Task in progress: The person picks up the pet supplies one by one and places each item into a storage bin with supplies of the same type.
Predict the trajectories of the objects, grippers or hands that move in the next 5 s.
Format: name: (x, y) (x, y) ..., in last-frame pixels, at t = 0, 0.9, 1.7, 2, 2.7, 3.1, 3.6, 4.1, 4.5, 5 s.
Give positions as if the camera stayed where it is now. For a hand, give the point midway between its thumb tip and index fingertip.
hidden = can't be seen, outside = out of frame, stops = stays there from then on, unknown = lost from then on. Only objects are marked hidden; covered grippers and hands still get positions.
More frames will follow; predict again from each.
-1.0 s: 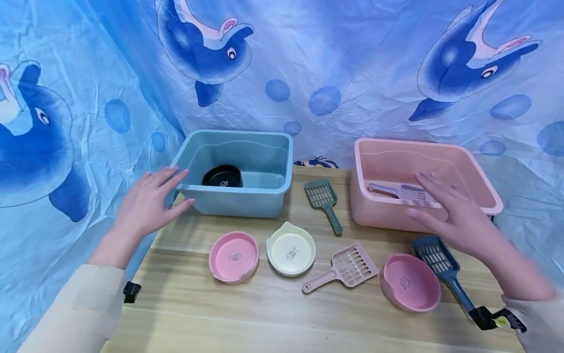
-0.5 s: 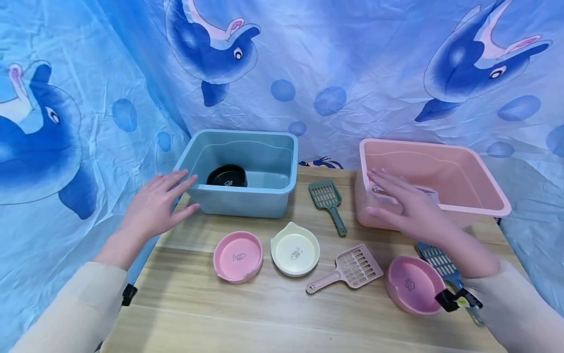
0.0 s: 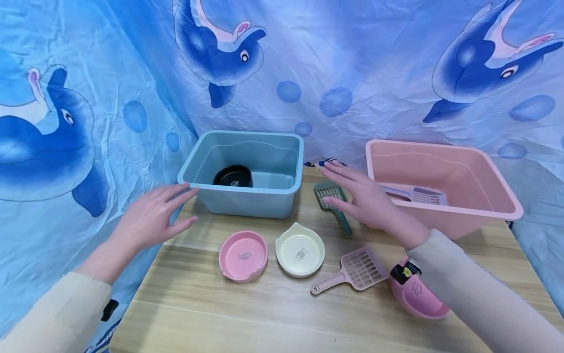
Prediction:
pink pet bowl with fish print: (244, 256) (244, 256) (244, 256) (245, 255) (245, 254) (244, 254) (244, 256) (235, 247) (230, 232) (229, 196)
left hand: (190, 208) (215, 242) (219, 252) (219, 253) (219, 253) (219, 253) (220, 249) (218, 232) (214, 212) (220, 172)
right hand: (318, 186) (287, 190) (283, 190) stops

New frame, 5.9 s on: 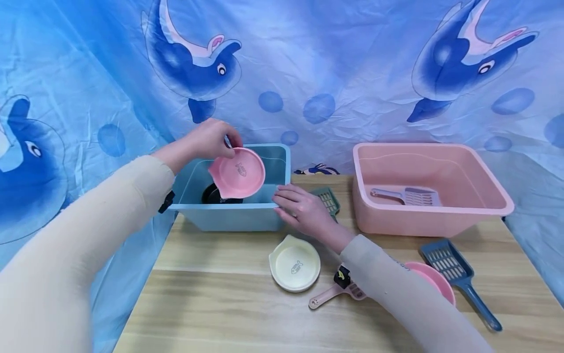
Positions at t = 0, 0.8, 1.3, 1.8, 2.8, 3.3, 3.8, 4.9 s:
pink pet bowl with fish print: (238, 174) (255, 188) (257, 195) stops
left hand: (232, 151) (249, 172) (253, 184) (258, 184) (214, 157) (181, 173) (175, 200) (182, 204)

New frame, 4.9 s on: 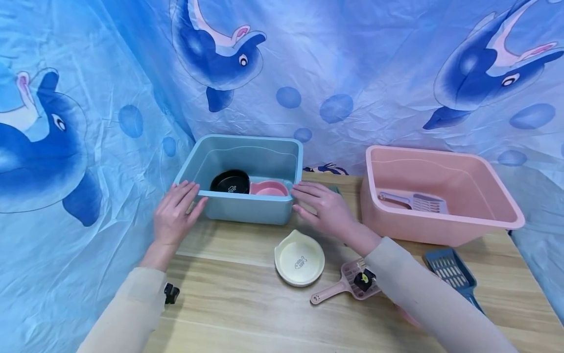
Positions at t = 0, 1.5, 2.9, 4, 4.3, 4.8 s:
cream cat-ear pet bowl: (300, 260) (300, 258) (301, 258) (303, 200) (276, 170) (237, 156)
right hand: (287, 200) (300, 239) (300, 239) (292, 175) (265, 143) (230, 131)

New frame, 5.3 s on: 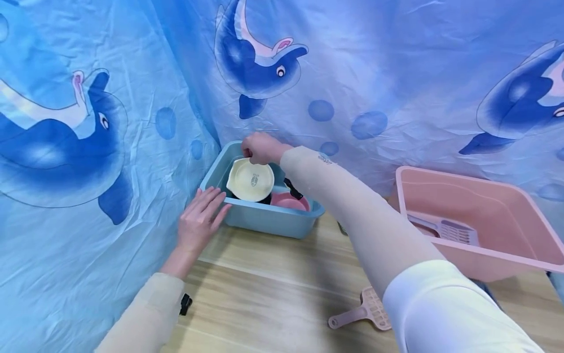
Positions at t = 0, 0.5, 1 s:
right hand: (246, 157) (242, 161) (242, 171)

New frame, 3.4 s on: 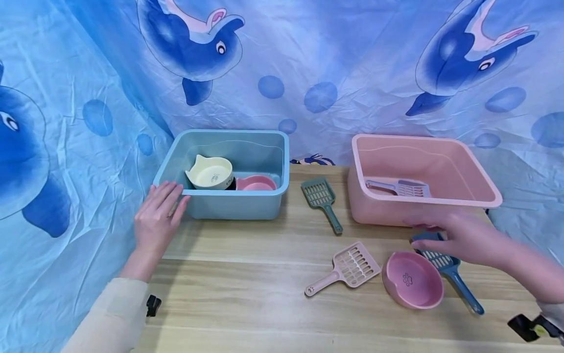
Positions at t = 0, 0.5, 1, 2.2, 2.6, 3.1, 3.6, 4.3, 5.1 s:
pink pet bowl with paw print: (412, 280) (412, 280) (412, 280) (413, 278) (412, 279) (412, 281) (414, 283) (420, 260) (358, 179)
right hand: (406, 239) (417, 255) (418, 255) (405, 259) (403, 259) (404, 259) (410, 259) (418, 240) (353, 153)

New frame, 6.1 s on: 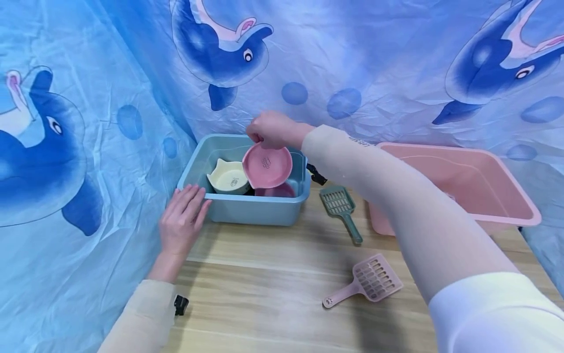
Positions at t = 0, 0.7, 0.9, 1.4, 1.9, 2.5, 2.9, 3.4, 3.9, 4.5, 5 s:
pink pet bowl with paw print: (268, 166) (276, 184) stops
left hand: (199, 196) (200, 196) (201, 196) (200, 196) (200, 194) (201, 195) (203, 195) (227, 189) (280, 205) (330, 226) (338, 224)
right hand: (257, 140) (262, 166) (261, 169) (264, 161) (288, 150) (382, 168) (447, 192) (495, 208) (503, 213) (491, 214) (494, 212)

